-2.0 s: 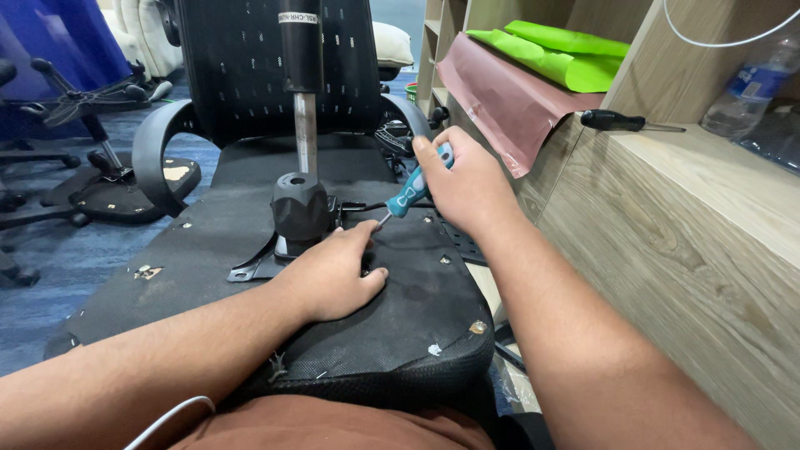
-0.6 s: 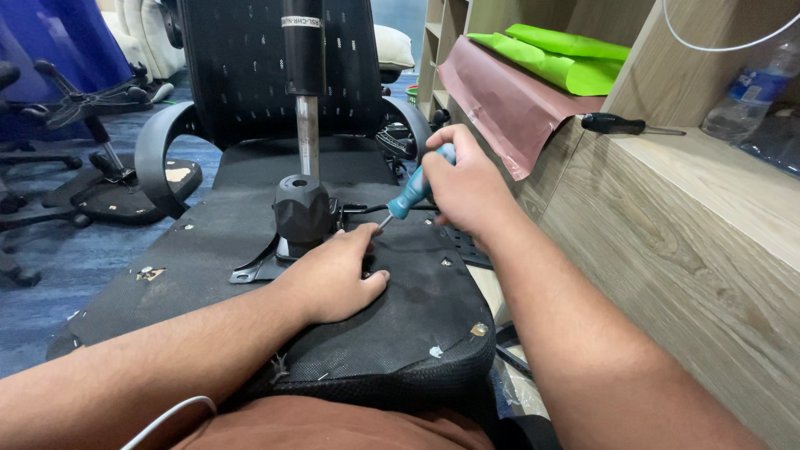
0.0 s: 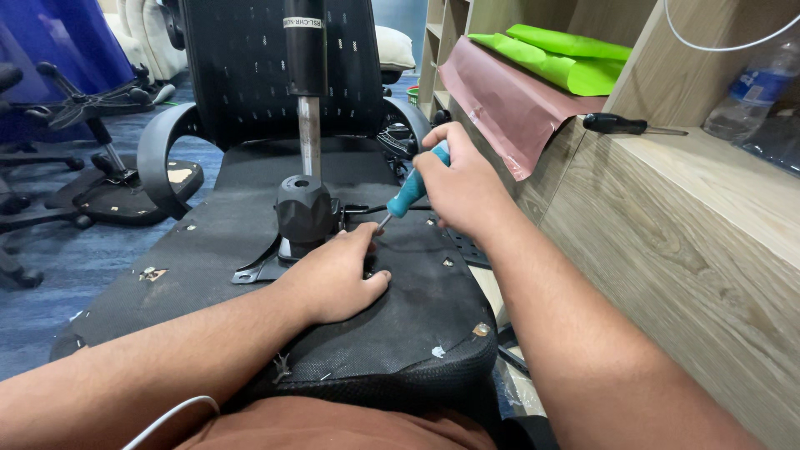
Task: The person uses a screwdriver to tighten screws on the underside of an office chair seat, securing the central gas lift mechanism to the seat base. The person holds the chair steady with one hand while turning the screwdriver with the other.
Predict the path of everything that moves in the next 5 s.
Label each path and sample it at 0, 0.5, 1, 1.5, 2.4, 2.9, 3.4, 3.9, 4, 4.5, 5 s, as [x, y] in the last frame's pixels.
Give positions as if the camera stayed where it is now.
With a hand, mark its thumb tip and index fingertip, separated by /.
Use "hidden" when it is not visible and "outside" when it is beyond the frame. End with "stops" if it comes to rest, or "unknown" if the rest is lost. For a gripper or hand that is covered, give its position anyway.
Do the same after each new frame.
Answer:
right hand: [418, 158]/[426, 154] [418, 162]/[427, 154] [426, 150]/[434, 163] [422, 157]/[430, 158] [420, 168]/[420, 146] [420, 171]/[430, 155] [419, 165]/[437, 165] [417, 149]/[433, 160] [421, 164]/[425, 159] [420, 177]/[424, 155] [422, 171]/[425, 147]

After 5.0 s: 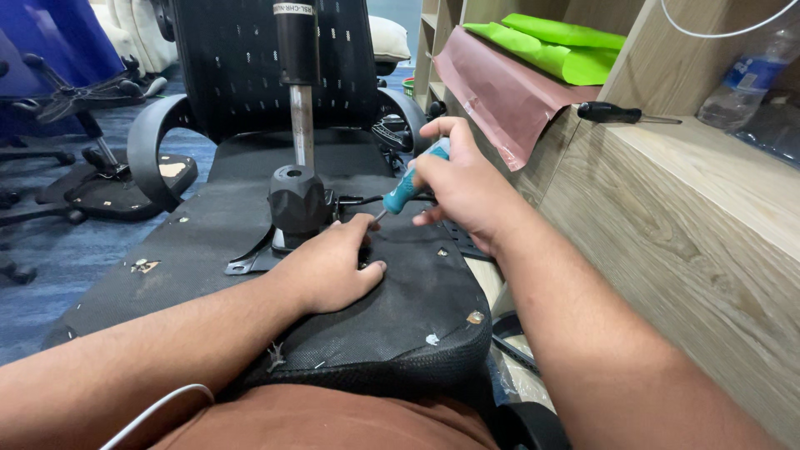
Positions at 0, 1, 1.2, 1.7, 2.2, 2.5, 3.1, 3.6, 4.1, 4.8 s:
right hand: [416, 160]/[420, 136] [418, 148]/[432, 156] [420, 165]/[420, 143] [419, 160]/[426, 152] [419, 145]/[430, 159] [425, 163]/[430, 157] [427, 162]/[430, 160] [424, 167]/[424, 142] [422, 160]/[426, 155] [423, 153]/[428, 154]

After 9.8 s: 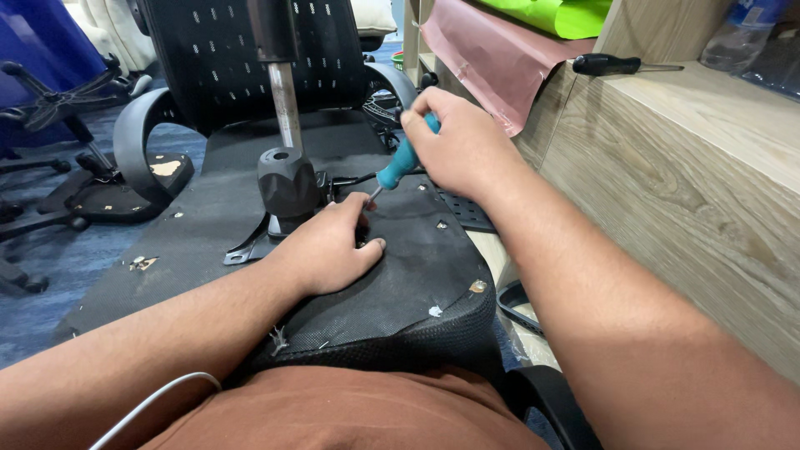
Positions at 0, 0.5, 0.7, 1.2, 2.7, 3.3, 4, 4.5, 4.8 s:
right hand: [402, 121]/[413, 119] [407, 133]/[413, 116] [403, 132]/[418, 127] [403, 124]/[408, 115] [402, 123]/[415, 122] [403, 124]/[404, 108] [411, 119]/[414, 115] [408, 116]/[417, 106] [392, 101]/[417, 112]

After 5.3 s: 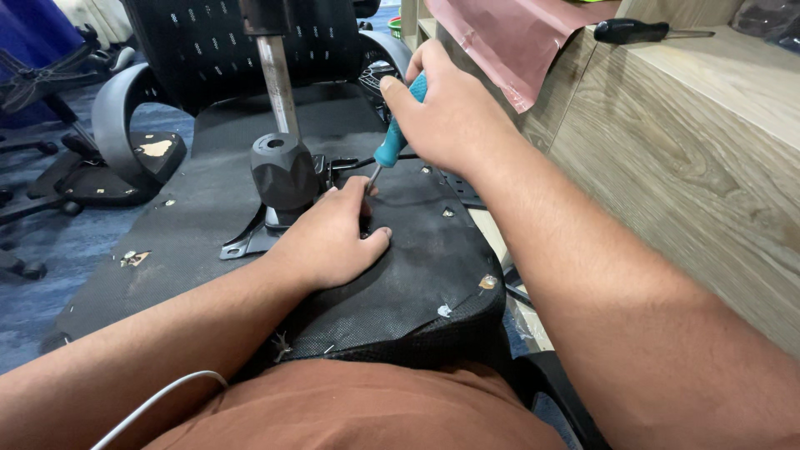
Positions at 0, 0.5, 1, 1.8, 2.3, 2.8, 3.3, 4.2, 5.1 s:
right hand: [390, 87]/[417, 80] [388, 76]/[415, 85] [394, 85]/[413, 83] [388, 74]/[410, 76] [401, 87]/[412, 87] [397, 100]/[397, 73] [408, 97]/[417, 98] [400, 81]/[430, 91] [398, 86]/[420, 92]

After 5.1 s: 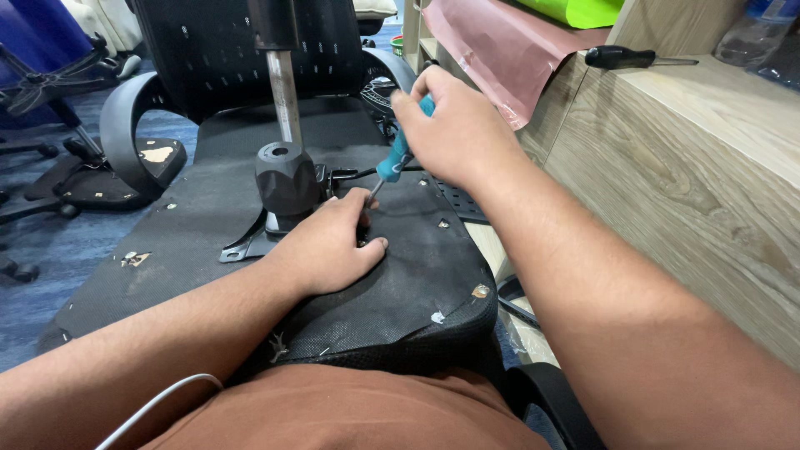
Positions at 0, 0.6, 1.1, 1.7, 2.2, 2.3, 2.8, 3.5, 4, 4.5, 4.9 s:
teal-handled screwdriver: [392, 164] [393, 164] [392, 164] [387, 159] [420, 96] hidden hidden hidden hidden [390, 155] [379, 160]
left hand: [383, 246]/[370, 206] [383, 245]/[371, 207] [384, 246]/[370, 208] [391, 211]/[370, 134] [535, 353]/[550, 63] [662, 310]/[607, 69] [675, 246]/[639, 103] [610, 235]/[592, 97] [546, 246]/[541, 62] [460, 192]/[424, 33] [385, 201]/[371, 165]
right hand: [401, 102]/[422, 108] [399, 112]/[416, 105] [388, 101]/[418, 112] [395, 104]/[403, 99] [396, 108]/[418, 110] [399, 115]/[420, 116] [404, 132]/[420, 128] [472, 150]/[478, 143] [437, 140]/[445, 126] [391, 103]/[389, 80] [381, 108]/[403, 106]

